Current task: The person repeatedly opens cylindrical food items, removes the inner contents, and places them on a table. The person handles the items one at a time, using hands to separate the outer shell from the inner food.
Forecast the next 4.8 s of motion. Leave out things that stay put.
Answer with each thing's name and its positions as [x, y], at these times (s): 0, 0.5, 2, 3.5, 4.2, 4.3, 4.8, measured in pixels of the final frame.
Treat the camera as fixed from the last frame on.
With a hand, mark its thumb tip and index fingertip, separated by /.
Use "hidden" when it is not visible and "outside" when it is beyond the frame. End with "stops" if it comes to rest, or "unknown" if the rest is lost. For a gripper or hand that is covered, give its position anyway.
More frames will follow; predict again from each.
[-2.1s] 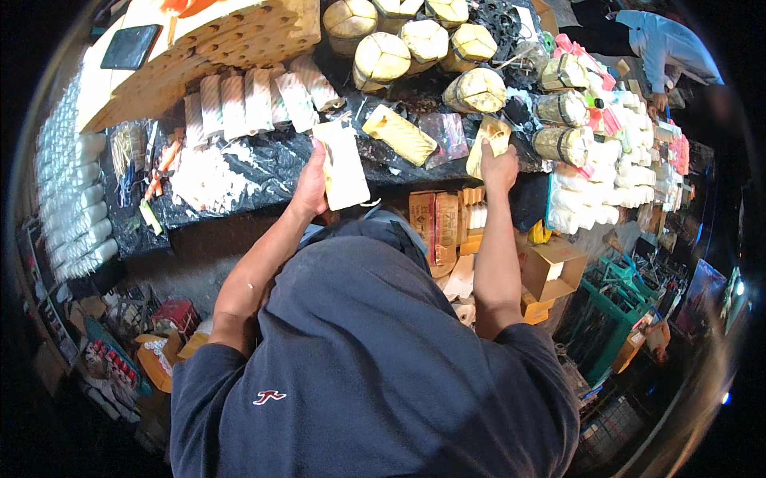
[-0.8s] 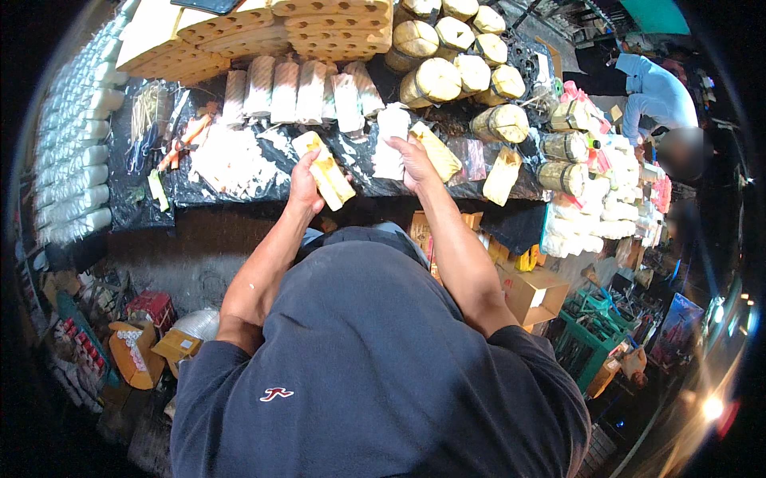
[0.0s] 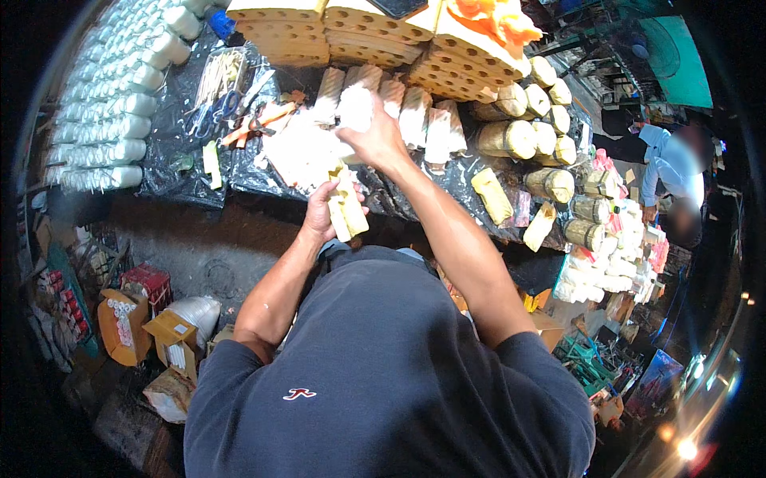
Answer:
yellow mold shell piece: [346, 206] [328, 195] [408, 184] [410, 210] [407, 217] [406, 220] [415, 230]
pinkish flat scraper: [518, 208] [518, 208] [518, 208] [423, 217] [435, 208] [453, 208] [451, 209]
white twisted cylinder: [357, 109] [347, 79] [391, 109] stops
left hand: [336, 178]/[353, 178] [290, 163]/[337, 161] [374, 154]/[422, 154] [404, 226]/[411, 212] [395, 252]/[405, 208] [391, 254]/[401, 209] [413, 264]/[412, 202]
right hand: [348, 131]/[370, 101] [321, 93]/[345, 84] [423, 228]/[432, 193] [426, 228]/[427, 209] [438, 222]/[441, 205] [439, 217]/[439, 205] [438, 210]/[433, 201]

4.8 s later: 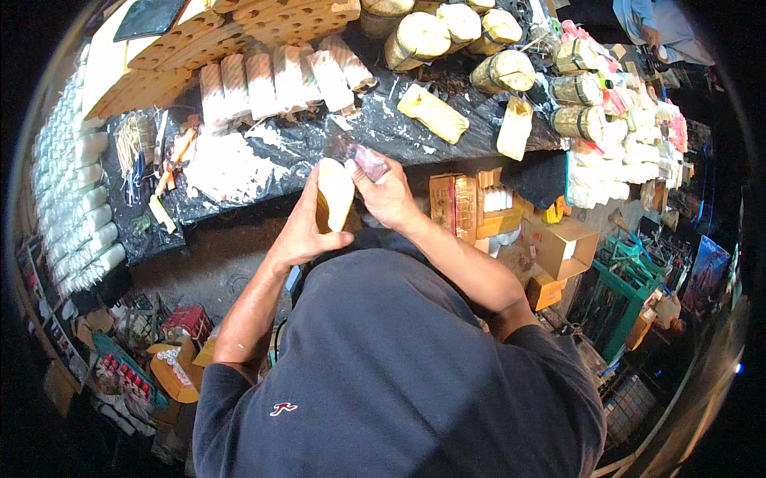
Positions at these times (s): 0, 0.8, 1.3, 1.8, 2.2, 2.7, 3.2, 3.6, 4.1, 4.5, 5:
yellow mold shell piece: [334, 195] [315, 155] [340, 167] [359, 168] [361, 167] [333, 135] [348, 144] [347, 148] [352, 147] [350, 162] [357, 159]
yellow mold shell piece: [432, 114] [432, 114] [432, 114] [432, 114] [432, 114] [432, 114] [423, 112] [404, 103] [400, 124] [403, 129] [397, 146]
pinkish flat scraper: [358, 157] [359, 165] [382, 152] [388, 151] [406, 141] [478, 115] [472, 108] stops
left hand: [345, 233]/[322, 166] [331, 178]/[288, 140] [344, 185]/[328, 158] [337, 183]/[343, 151] [350, 181]/[347, 157] [371, 146]/[375, 142] [339, 151]/[330, 158] [340, 153]/[328, 149] [349, 155]/[333, 143] [347, 161]/[341, 142] [313, 140]/[348, 129]
right hand: [345, 164]/[342, 155] [375, 190]/[365, 158] [394, 175]/[386, 147] [392, 166]/[389, 155] [406, 157]/[409, 146] [475, 119]/[487, 108] [431, 118]/[432, 98] [420, 108]/[419, 91] [401, 118]/[397, 111] [405, 128]/[399, 114] [398, 144]/[391, 127]

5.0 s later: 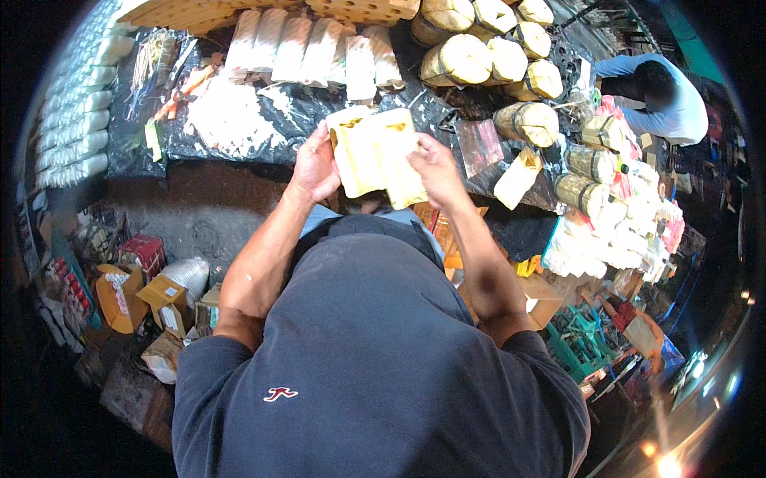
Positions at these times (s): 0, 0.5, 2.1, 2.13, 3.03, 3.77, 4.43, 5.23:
yellow mold shell piece: [356, 153] [346, 168] [327, 167] [326, 166] [319, 162] [314, 160] [335, 170] [325, 183]
yellow mold shell piece: [399, 155] [385, 145] [365, 163] [365, 162] [355, 160] [348, 160] [363, 179] [326, 205]
yellow mold shell piece: [517, 178] [517, 178] [512, 179] [512, 178] [522, 190] [393, 128] [416, 131] [416, 131]
pinkish flat scraper: [480, 146] [480, 146] [480, 146] [480, 146] [480, 146] [480, 146] [477, 147] [396, 149]
left hand: [321, 119]/[358, 121] [309, 118]/[368, 116] [304, 122]/[347, 130] [302, 123]/[345, 130] [295, 116]/[339, 124] [298, 110]/[347, 128] [341, 115]/[376, 149] [359, 169]/[366, 150]
right hand: [400, 154]/[400, 135] [384, 147]/[405, 122] [522, 165]/[524, 178] [522, 166]/[524, 178] [540, 215]/[508, 158] [400, 130]/[409, 115] [465, 152]/[493, 140] [403, 154]/[416, 144]

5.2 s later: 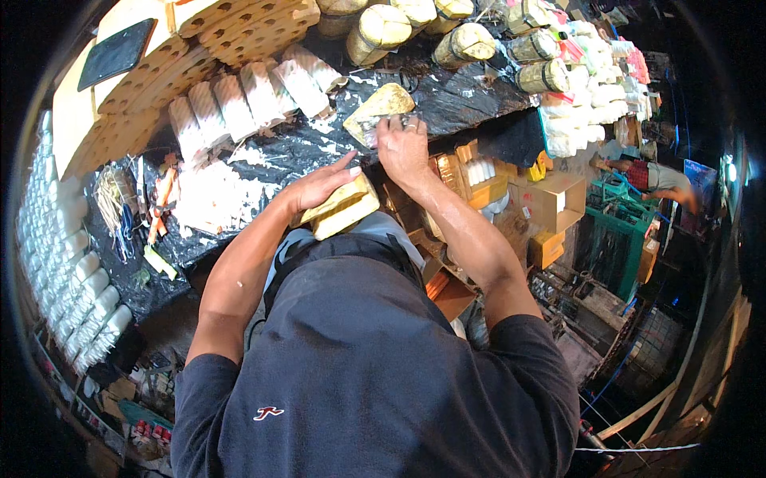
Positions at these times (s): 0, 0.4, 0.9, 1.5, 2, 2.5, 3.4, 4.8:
yellow mold shell piece: [334, 201] [337, 192] [341, 183] [342, 181] [331, 176] [285, 185] [301, 193] [283, 182]
yellow mold shell piece: [348, 215] [349, 203] [352, 195] [355, 193] [354, 188] [316, 186] [327, 179] [307, 150]
pinkish flat scraper: [376, 134] [363, 144] [369, 135] [394, 106] [396, 129] [427, 133] [457, 100] [457, 100]
left hand: [356, 170]/[348, 153] [368, 168]/[350, 142] [369, 158]/[353, 133] [369, 152]/[357, 130] [351, 140]/[353, 131] [277, 132]/[318, 155] [263, 161]/[311, 154] [278, 188]/[257, 187]
right hand: [381, 136]/[386, 122] [379, 147]/[382, 130] [385, 141]/[390, 125] [406, 114]/[410, 102] [393, 148]/[399, 127] [425, 139]/[438, 132] [385, 128]/[371, 101] [399, 133]/[384, 93]

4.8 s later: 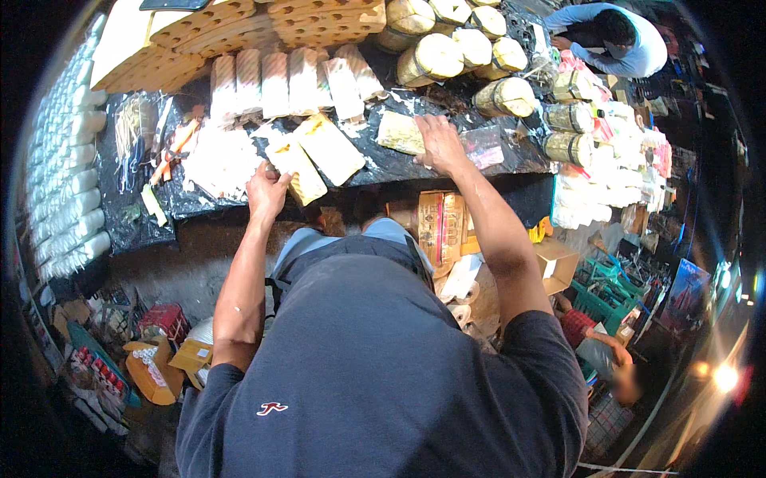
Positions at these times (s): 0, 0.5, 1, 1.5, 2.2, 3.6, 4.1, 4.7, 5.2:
yellow mold shell piece: [402, 133] [405, 166] [397, 153] [394, 149] [393, 145] [399, 151] [403, 148] [389, 158] [394, 155]
pinkish flat scraper: [482, 147] [482, 147] [472, 140] [450, 195] [415, 187] [407, 188] [395, 179] [407, 146] [410, 197]
left hand: [290, 174]/[269, 166] [393, 153]/[405, 151] [384, 157]/[389, 153] [379, 154]/[385, 151] [377, 150]/[389, 151] [395, 184]/[394, 166] [393, 192]/[392, 175] [388, 184]/[389, 165] [359, 156]/[381, 158]
right hand: [418, 160]/[417, 117] [430, 181]/[409, 139] [465, 154]/[478, 131] [457, 194]/[462, 177] [387, 211]/[402, 176] [413, 206]/[406, 180] [402, 195]/[399, 169] [409, 154]/[412, 148] [418, 217]/[408, 188]

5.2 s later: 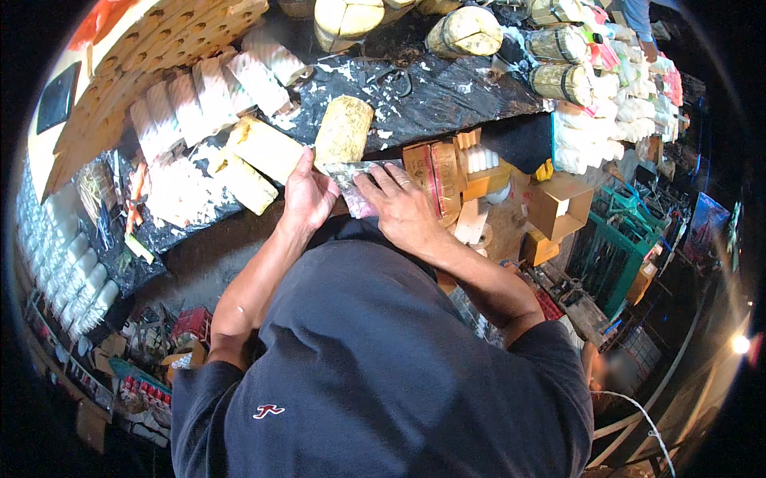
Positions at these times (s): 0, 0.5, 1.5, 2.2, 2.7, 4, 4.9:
yellow mold shell piece: [244, 182] [244, 182] [244, 182] [244, 182] [244, 182] [256, 143] [236, 166]
yellow mold shell piece: [266, 149] [266, 149] [266, 149] [266, 149] [266, 149] [275, 131] [237, 139]
yellow mold shell piece: [342, 133] [343, 132] [353, 133] [354, 158] [312, 174] [305, 142] [266, 143]
pinkish flat scraper: [358, 186] [346, 191] [361, 186] [392, 90] [401, 89] stops
left hand: [303, 146]/[330, 139] [312, 148]/[346, 141] [335, 150]/[350, 148] [323, 163]/[339, 161] [266, 177]/[273, 173] [274, 141]/[256, 146] [240, 175]/[225, 154]
right hand: [376, 204]/[358, 174] [366, 209]/[347, 178] [376, 211]/[367, 180] [404, 108]/[405, 80] [327, 198]/[310, 150] [266, 149]/[259, 134] [245, 172]/[279, 129]

